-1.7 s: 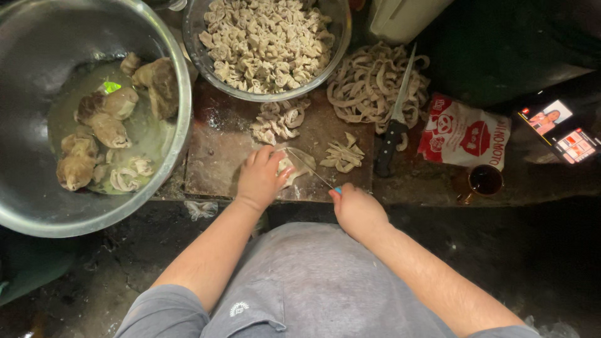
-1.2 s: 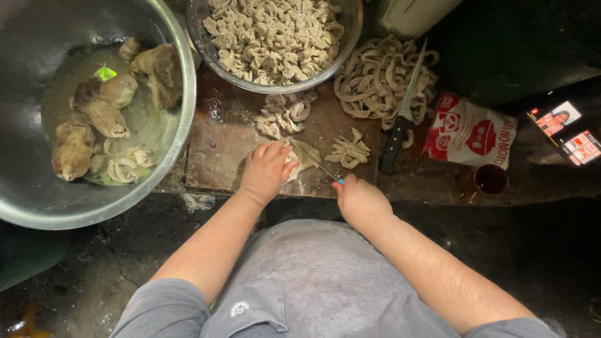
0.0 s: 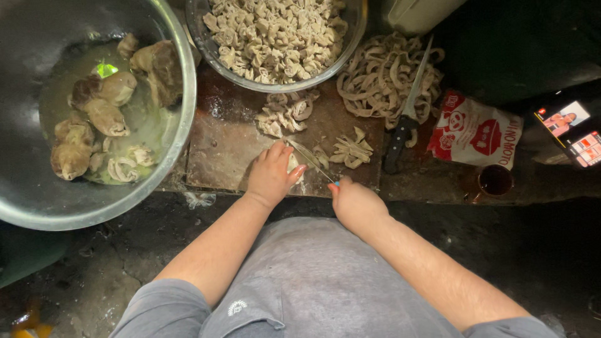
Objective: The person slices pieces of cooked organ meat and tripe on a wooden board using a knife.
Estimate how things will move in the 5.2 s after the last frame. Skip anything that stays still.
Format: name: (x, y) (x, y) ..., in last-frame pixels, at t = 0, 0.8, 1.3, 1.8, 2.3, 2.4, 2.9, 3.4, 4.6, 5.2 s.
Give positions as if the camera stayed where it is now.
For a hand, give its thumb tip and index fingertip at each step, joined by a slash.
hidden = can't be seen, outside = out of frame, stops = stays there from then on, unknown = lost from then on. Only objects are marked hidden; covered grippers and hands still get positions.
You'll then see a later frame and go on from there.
flat pale piece of tripe: (292, 164) (290, 168) (293, 168) (289, 170) (290, 168) (287, 169) (287, 176) (288, 172) (292, 174) (286, 172)
left hand: (302, 170)/(291, 150) (300, 174)/(287, 153) (301, 175)/(287, 154) (300, 177)/(284, 155) (298, 174)/(280, 153) (296, 173)/(277, 153) (293, 176)/(278, 156) (291, 174)/(277, 156) (291, 169)/(282, 156) (285, 174)/(279, 160)
right hand: (332, 188)/(346, 194) (333, 192)/(347, 200) (344, 197)/(356, 201) (326, 193)/(340, 201) (343, 198)/(357, 204) (338, 193)/(352, 201) (326, 193)/(340, 199) (331, 190)/(344, 196) (319, 183)/(333, 187) (334, 188)/(350, 195)

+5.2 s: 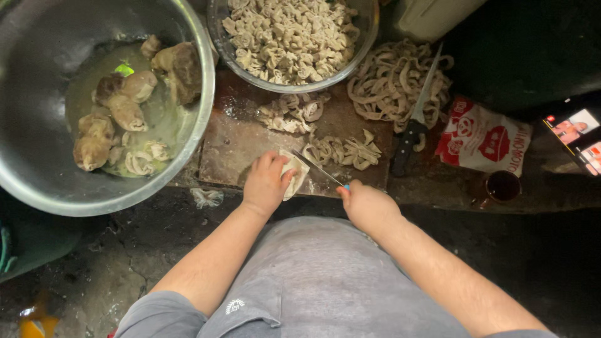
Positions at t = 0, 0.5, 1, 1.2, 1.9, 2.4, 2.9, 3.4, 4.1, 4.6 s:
blue-handled knife: (328, 176) (316, 179) (326, 182) (321, 177) (301, 177) (298, 171) (309, 176) (296, 176) (309, 178) (292, 176)
flat pale piece of tripe: (293, 173) (295, 178) (291, 175) (287, 168) (267, 164) (270, 167) (273, 167) (269, 169) (267, 166) (264, 168)
left hand: (292, 174)/(286, 161) (292, 173)/(286, 164) (288, 171)/(286, 158) (277, 163)/(285, 152) (264, 170)/(260, 163) (265, 169)/(263, 160) (265, 170)/(263, 159) (266, 170)/(260, 159) (265, 173)/(255, 162) (265, 172)/(254, 159)
right hand: (340, 190)/(356, 197) (326, 194)/(342, 200) (340, 201)/(355, 206) (335, 192)/(349, 198) (319, 191)/(316, 178) (318, 186)/(315, 173) (327, 190)/(327, 181) (312, 189)/(311, 179) (331, 195)/(332, 186) (306, 188)/(306, 180)

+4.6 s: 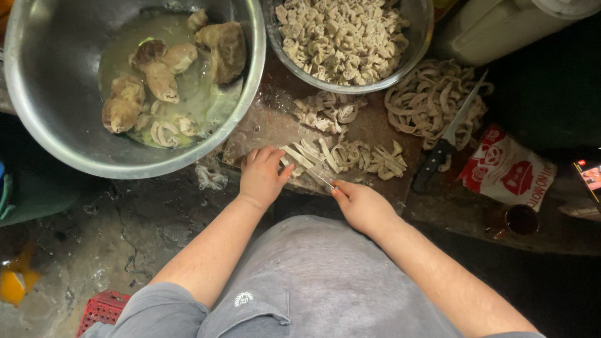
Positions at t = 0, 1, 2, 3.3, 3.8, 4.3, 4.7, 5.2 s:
blue-handled knife: (320, 177) (315, 180) (357, 204) (403, 241) (402, 237) (398, 227) (414, 213) (430, 239)
flat pale piece of tripe: (291, 164) (286, 163) (305, 158) hidden hidden hidden hidden hidden
small pile of sliced organ rings: (327, 112) (327, 112) (327, 112) (317, 109) (269, 102) (264, 103) (277, 103) (277, 103)
left hand: (291, 168)/(283, 154) (289, 171)/(281, 158) (296, 168)/(294, 142) (354, 119)/(358, 107) (305, 120)/(306, 110) (311, 115)/(291, 116) (351, 177)/(350, 134) (398, 188)/(403, 156)
right hand: (334, 192)/(333, 184) (330, 194)/(331, 187) (378, 226)/(385, 238) (418, 267)/(415, 282) (416, 262)/(415, 272) (414, 251)/(413, 258) (429, 249)/(427, 255) (439, 268)/(434, 274)

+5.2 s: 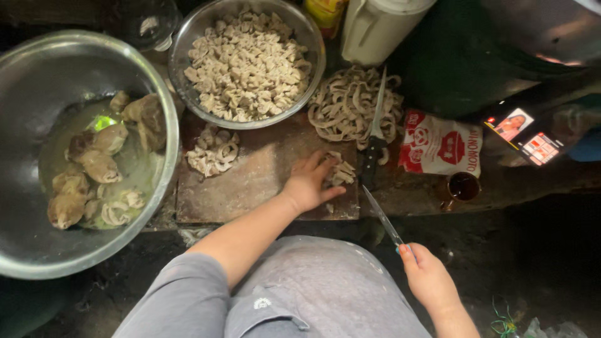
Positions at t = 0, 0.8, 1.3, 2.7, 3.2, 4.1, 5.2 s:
blue-handled knife: (387, 223) (415, 241) (353, 197) (350, 195) (352, 200) (362, 213) (346, 213)
tan chunk of cooked organ meat: (68, 198) (68, 198) (68, 198) (43, 167) (263, 158) (260, 184) (250, 182)
left hand: (340, 187)/(334, 157) (353, 116)/(361, 90) (247, 194)/(248, 171) (49, 182)/(20, 163) (268, 162)/(271, 152) (253, 183)/(232, 169) (248, 180)/(242, 175)
right hand: (401, 247)/(403, 254) (433, 270)/(430, 262) (374, 230)/(368, 219) (368, 227)/(363, 217) (372, 231)/(367, 221) (380, 243)/(376, 233) (363, 240)/(360, 230)

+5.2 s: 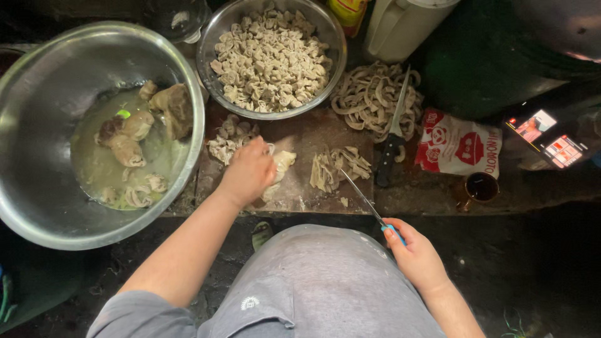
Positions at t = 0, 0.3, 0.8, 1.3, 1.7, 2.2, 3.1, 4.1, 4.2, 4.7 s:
blue-handled knife: (368, 205) (361, 203) (358, 205) (354, 199) (329, 186) (303, 177) stops
tan chunk of cooked organ meat: (277, 169) (273, 167) (268, 171) (273, 172) (278, 177) (279, 187) stops
left hand: (275, 166)/(270, 162) (285, 183)/(268, 172) (260, 161)/(255, 163) (271, 163)/(272, 152) (275, 164)/(269, 159) (278, 170)/(271, 160) (278, 170)/(271, 161) (278, 173)/(272, 166) stops
right hand: (385, 232)/(382, 223) (380, 231)/(377, 221) (376, 231)/(373, 223) (371, 227)/(370, 217) (346, 211)/(345, 203) (321, 201)/(312, 182) (318, 197)/(305, 178) (319, 202)/(309, 183) (316, 199)/(306, 181) (322, 200)/(312, 184)

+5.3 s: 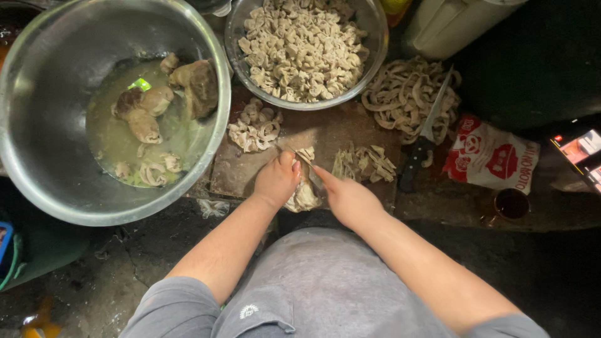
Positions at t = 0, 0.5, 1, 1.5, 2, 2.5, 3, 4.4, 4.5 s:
blue-handled knife: (312, 170) (306, 161) (319, 176) (318, 178) (322, 180) (325, 180) (318, 178) (326, 180) (325, 180)
right hand: (328, 188)/(316, 167) (326, 187)/(314, 166) (341, 203)/(330, 182) (343, 205)/(327, 180) (348, 208)/(332, 184) (347, 206)/(336, 184) (341, 204)/(328, 183) (347, 206)/(338, 186) (348, 206)/(337, 184)

